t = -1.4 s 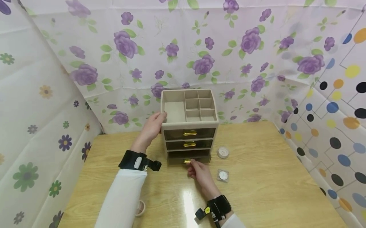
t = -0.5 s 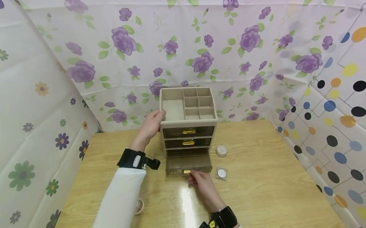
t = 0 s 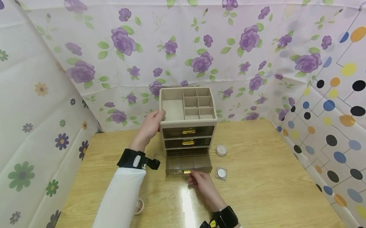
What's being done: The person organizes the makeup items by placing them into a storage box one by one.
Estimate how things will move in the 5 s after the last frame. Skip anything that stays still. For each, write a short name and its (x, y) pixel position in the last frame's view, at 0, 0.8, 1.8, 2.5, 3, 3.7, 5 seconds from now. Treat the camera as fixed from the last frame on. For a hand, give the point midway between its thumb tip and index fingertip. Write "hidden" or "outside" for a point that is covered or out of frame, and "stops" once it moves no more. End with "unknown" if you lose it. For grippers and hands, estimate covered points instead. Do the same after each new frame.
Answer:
clear square eyeshadow case: (221, 173) (221, 173) (220, 174) (222, 170) (221, 160) (189, 159) (175, 164)
right hand: (187, 172) (212, 160) (214, 171) (217, 166) (213, 157) (184, 156) (170, 162)

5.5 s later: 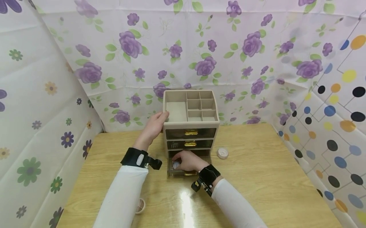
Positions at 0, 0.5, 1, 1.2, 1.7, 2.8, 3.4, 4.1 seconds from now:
right hand: (172, 164) (171, 165) (171, 166) (172, 165) (173, 161) (224, 147) (217, 150) (217, 150)

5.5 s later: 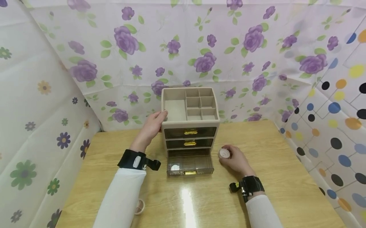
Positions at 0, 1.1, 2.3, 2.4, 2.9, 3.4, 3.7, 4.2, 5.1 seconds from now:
round pale pink compact: (225, 153) (228, 151) (193, 160) (192, 160) (188, 162) (186, 165) stops
right hand: (217, 153) (221, 149) (188, 159) (187, 159) (182, 161) (180, 163) (180, 162) (184, 158) (214, 116)

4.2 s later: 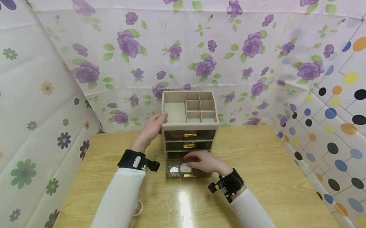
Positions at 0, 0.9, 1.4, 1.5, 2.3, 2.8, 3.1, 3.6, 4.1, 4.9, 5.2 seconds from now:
round cream concealer palette: (136, 208) (136, 208) (136, 208) (136, 208) (136, 208) (136, 208) (136, 208) (136, 208) (136, 201) (164, 177) (182, 170)
left hand: (166, 115) (167, 115) (166, 115) (166, 114) (146, 164) (142, 200) (141, 208) (141, 207) (139, 202) (167, 175) (182, 167)
right hand: (183, 160) (214, 119) stops

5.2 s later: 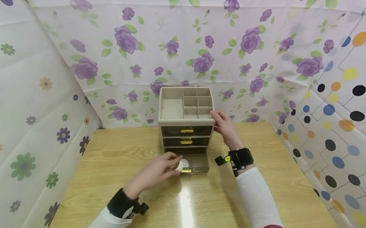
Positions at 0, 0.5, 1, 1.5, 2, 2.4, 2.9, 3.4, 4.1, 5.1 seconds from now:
round cream concealer palette: (178, 166) (192, 161) (194, 160) (196, 162) (196, 163) stops
left hand: (179, 163) (192, 157) (195, 157) (196, 161) (196, 163) (196, 161) (196, 161) (196, 160) (188, 158) (135, 195)

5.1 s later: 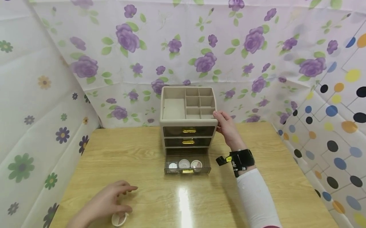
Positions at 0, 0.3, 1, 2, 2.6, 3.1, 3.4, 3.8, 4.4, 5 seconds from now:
round cream concealer palette: (119, 218) (119, 218) (119, 214) (128, 197) (147, 180) (176, 163) (187, 159) (191, 157) stops
left hand: (136, 196) (130, 209) (126, 214) (132, 193) (149, 176) (177, 160) (187, 157) (192, 157) stops

